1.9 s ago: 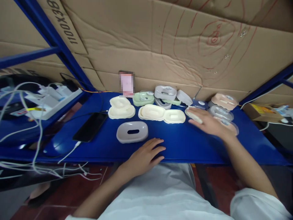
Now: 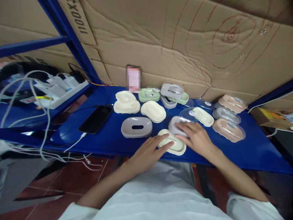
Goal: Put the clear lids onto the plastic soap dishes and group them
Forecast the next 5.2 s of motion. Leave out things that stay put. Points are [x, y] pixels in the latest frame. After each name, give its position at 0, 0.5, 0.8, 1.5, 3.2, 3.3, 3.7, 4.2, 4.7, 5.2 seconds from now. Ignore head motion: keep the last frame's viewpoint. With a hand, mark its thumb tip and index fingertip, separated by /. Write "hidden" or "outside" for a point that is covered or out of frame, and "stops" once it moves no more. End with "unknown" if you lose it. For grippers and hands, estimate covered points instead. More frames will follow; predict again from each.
cream soap dish base: [203, 116] [203, 116] [203, 116] [203, 116] [203, 116] [201, 115] [178, 134] [174, 141] [174, 149] [173, 145]
lavender slotted soap tray: [180, 126] [174, 140] [173, 142] [171, 141] [233, 112] stops
lavender slotted soap tray: [168, 102] [168, 102] [168, 102] [168, 102] [168, 102] [168, 102] [168, 102] [171, 105] [173, 136] [172, 139]
clear lid with sticker: [189, 115] [189, 115] [185, 121] [172, 138] [233, 110] stops
left hand: [162, 151]/[173, 145] [166, 152]/[170, 142] [165, 152]/[168, 144] [167, 154]/[167, 131] [166, 153]/[169, 141] [165, 153]/[169, 140] [166, 154]/[173, 140] [165, 153]/[168, 149] [165, 150]/[171, 140] [165, 150]/[171, 144]
right hand: [178, 135]/[175, 123] [183, 141]/[175, 128] [187, 127]/[184, 117] [172, 154]/[168, 140] unknown

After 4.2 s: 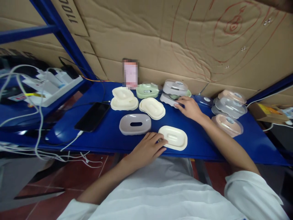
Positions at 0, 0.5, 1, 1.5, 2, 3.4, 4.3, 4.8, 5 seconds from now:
cream soap dish base: [173, 137] [174, 145] [173, 142] [171, 141] [171, 141] hidden hidden hidden hidden
lavender slotted soap tray: [170, 100] [173, 133] [172, 136] [172, 136] [171, 136] [172, 135] [174, 138] [172, 137] [199, 101]
clear lid with sticker: [152, 87] [152, 87] [152, 87] [154, 88] [168, 105] [173, 132] [175, 135] [173, 134] [200, 98]
clear lid with sticker: [205, 100] [205, 100] [205, 100] [205, 100] [205, 100] [203, 100] [192, 104] [192, 111] [192, 111]
left hand: [165, 149]/[167, 144] [164, 146]/[170, 136] [165, 146]/[170, 140] [164, 146]/[170, 140] [164, 145]/[166, 128] stops
right hand: [174, 104]/[173, 103] [181, 147]/[175, 139] [182, 139]/[175, 132] [152, 99]/[148, 82] [170, 118]/[165, 93] [193, 103]/[201, 97] [191, 106]/[195, 101] [173, 148]/[164, 124] [191, 109]/[195, 92]

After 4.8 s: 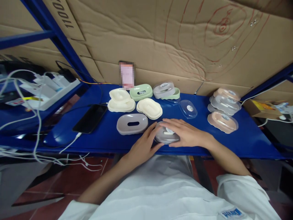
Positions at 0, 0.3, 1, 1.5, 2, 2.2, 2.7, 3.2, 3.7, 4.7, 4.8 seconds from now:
cream soap dish base: [150, 108] [150, 108] [150, 108] [150, 108] [158, 115] [161, 121] [155, 134] [161, 133] [166, 132] [161, 131] [162, 131]
lavender slotted soap tray: [168, 134] [194, 99] [197, 97] stops
lavender slotted soap tray: [132, 123] [132, 123] [132, 123] [132, 123] [132, 123] [132, 123] [148, 121] [160, 127] [165, 121] [160, 125] [161, 126]
clear lid with sticker: [168, 131] [194, 96] [197, 94] [199, 96] stops
left hand: [162, 143]/[162, 125] [161, 143]/[163, 126] [161, 144]/[164, 134] [161, 144]/[164, 132] [157, 143]/[164, 134] [138, 138]/[142, 125] [148, 133]/[148, 128] [159, 138]/[163, 133] [163, 141]/[165, 130] [157, 137]/[159, 132] [157, 138]/[158, 131]
right hand: [171, 146]/[161, 123] [187, 108]/[190, 91] [197, 100]/[196, 92] [180, 114]/[183, 106] [162, 126]/[158, 122] [169, 133]/[165, 131] [163, 137]/[159, 131] [169, 139]/[160, 128] [174, 131]/[167, 122] [183, 114]/[185, 104] [183, 115]/[186, 106]

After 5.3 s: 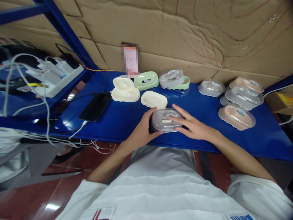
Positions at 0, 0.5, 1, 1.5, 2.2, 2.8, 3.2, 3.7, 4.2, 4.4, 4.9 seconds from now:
cream soap dish base: [154, 100] [154, 100] [154, 100] [154, 100] [164, 105] [167, 108] [168, 113] [167, 113] [166, 116] stops
lavender slotted soap tray: [167, 121] [166, 122] [167, 121] [188, 112] [211, 101] stops
green slotted soap tray: [179, 83] [179, 83] [179, 83] [179, 83] [179, 83] [182, 91] [173, 102] [168, 107] [166, 110] stops
clear lid with sticker: [168, 118] [167, 118] [168, 118] [189, 109] [213, 98] stops
clear lid with sticker: [179, 91] [179, 91] [179, 91] [179, 91] [179, 91] [179, 91] [179, 91] [179, 91] [183, 99] [182, 100] [175, 99]
left hand: [163, 133]/[156, 109] [163, 133]/[159, 110] [163, 132]/[160, 111] [162, 130]/[163, 117] [167, 117]/[174, 114] [166, 116]/[173, 111] [164, 118]/[171, 100] [159, 113]/[161, 108] [159, 117]/[159, 113] [155, 119]/[158, 112] [155, 118]/[163, 94]
right hand: [178, 127]/[169, 115] [174, 132]/[166, 120] [175, 131]/[167, 120] unknown

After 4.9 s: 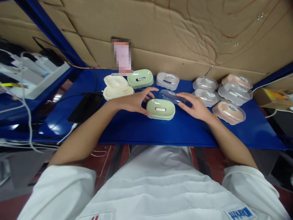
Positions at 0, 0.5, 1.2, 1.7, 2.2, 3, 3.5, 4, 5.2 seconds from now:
cream soap dish base: [116, 82] [116, 82] [116, 82] [116, 82] [116, 82] [116, 82] [116, 82] [116, 82] [130, 84]
lavender soap tray with clear lid: [168, 81] [168, 81] [168, 81] [168, 81] [168, 81] [168, 81] [168, 81] [167, 81] [183, 88]
green slotted soap tray: [161, 109] [161, 108] [159, 108] [161, 108] [162, 106] [175, 94] [194, 87] [212, 80] [212, 80]
green slotted soap tray: [140, 78] [140, 78] [140, 78] [140, 78] [140, 78] [140, 78] [140, 78] [141, 79] [163, 99]
clear lid with sticker: [170, 97] [161, 103] [160, 104] [161, 104] [163, 102] [175, 91] [194, 84] [214, 77] [214, 77]
left hand: [152, 117]/[158, 92] [154, 115]/[158, 98] [152, 114]/[157, 100] [151, 113]/[156, 100] [153, 111]/[158, 98] [160, 108]/[164, 90] [155, 104]/[159, 97] [143, 93]/[142, 80] [135, 91]/[134, 88]
right hand: [178, 106]/[174, 96] [173, 114]/[165, 104] [170, 117]/[164, 106] [170, 116]/[165, 105] [172, 114]/[168, 102] [180, 106]/[179, 86] unknown

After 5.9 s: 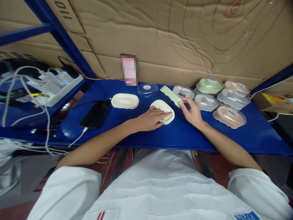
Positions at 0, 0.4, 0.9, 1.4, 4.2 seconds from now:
green slotted soap tray: [172, 97] [161, 108] [161, 110] [162, 109] [209, 97]
clear lid with sticker: [147, 89] [147, 89] [148, 89] [154, 94] [209, 94]
left hand: [163, 123]/[171, 116] [153, 116]/[161, 106] [151, 100]/[153, 94] [150, 99]/[152, 93] [155, 109]/[156, 106]
right hand: [179, 103]/[178, 101] [169, 117]/[166, 112] [167, 121]/[164, 118] [171, 119]/[169, 101] [190, 104]/[192, 88]

